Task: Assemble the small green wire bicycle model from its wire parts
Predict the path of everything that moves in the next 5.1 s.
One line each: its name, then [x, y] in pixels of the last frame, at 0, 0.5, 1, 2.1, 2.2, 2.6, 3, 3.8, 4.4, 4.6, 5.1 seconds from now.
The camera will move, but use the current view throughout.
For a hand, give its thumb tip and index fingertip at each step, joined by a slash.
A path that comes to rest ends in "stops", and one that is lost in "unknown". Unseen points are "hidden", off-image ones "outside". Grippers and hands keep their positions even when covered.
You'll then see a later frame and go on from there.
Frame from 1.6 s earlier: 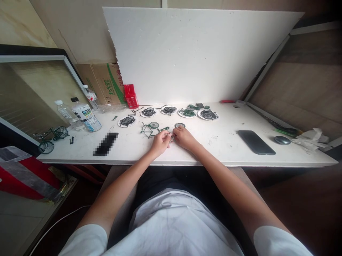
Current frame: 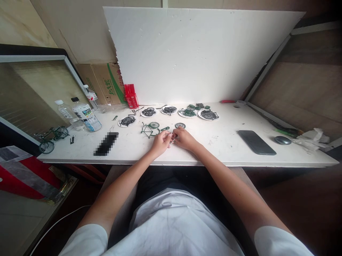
left hand: [173, 135]/[171, 137] [173, 135]/[171, 137] [173, 135]/[171, 137] [165, 130]/[163, 133] [165, 130]/[163, 133] [166, 130]/[163, 133] [167, 131]/[164, 134] [168, 131]/[165, 134] stops
right hand: [175, 138]/[175, 139] [175, 138]/[176, 139] [174, 138]/[175, 139] [171, 140]/[170, 140] [171, 141]/[169, 141] [172, 140]/[169, 142] [175, 139]/[170, 140] [176, 139]/[171, 139] [175, 138]/[170, 140] [175, 138]/[171, 139] [175, 129]/[174, 131]

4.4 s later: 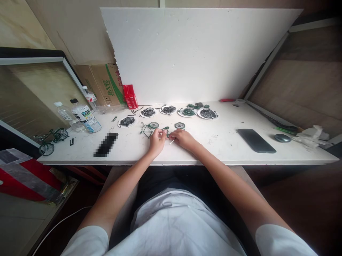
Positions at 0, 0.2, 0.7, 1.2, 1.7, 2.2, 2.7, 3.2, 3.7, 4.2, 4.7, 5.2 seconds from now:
small thin silver screwdriver: [173, 141] [172, 140] [172, 133] stops
right hand: [175, 138]/[170, 140] [174, 138]/[171, 139] [174, 129]/[174, 131] [173, 129]/[174, 131] [173, 128]/[174, 130] [172, 129]/[173, 132] [174, 130]/[173, 132] [174, 129]/[174, 130] [174, 130]/[174, 131] [174, 130]/[174, 131] [175, 131]/[175, 131] [171, 132]/[173, 135]

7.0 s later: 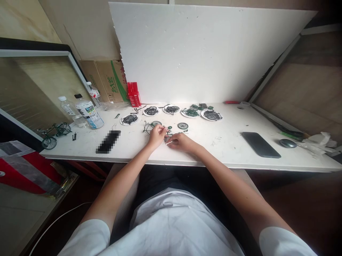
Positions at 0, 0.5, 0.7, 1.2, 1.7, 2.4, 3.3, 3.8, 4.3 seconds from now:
small thin silver screwdriver: [170, 142] [171, 140] [171, 141] [170, 143] [175, 132] stops
left hand: [168, 127]/[164, 130] [168, 127]/[164, 130] [167, 127]/[163, 130] [167, 127]/[163, 130] [171, 128]/[168, 131] [174, 132]/[174, 133] stops
right hand: [171, 146]/[166, 145] [170, 143]/[167, 141] [169, 144]/[167, 143] [169, 144]/[168, 144] [175, 132]/[177, 135] [174, 131]/[175, 132] stops

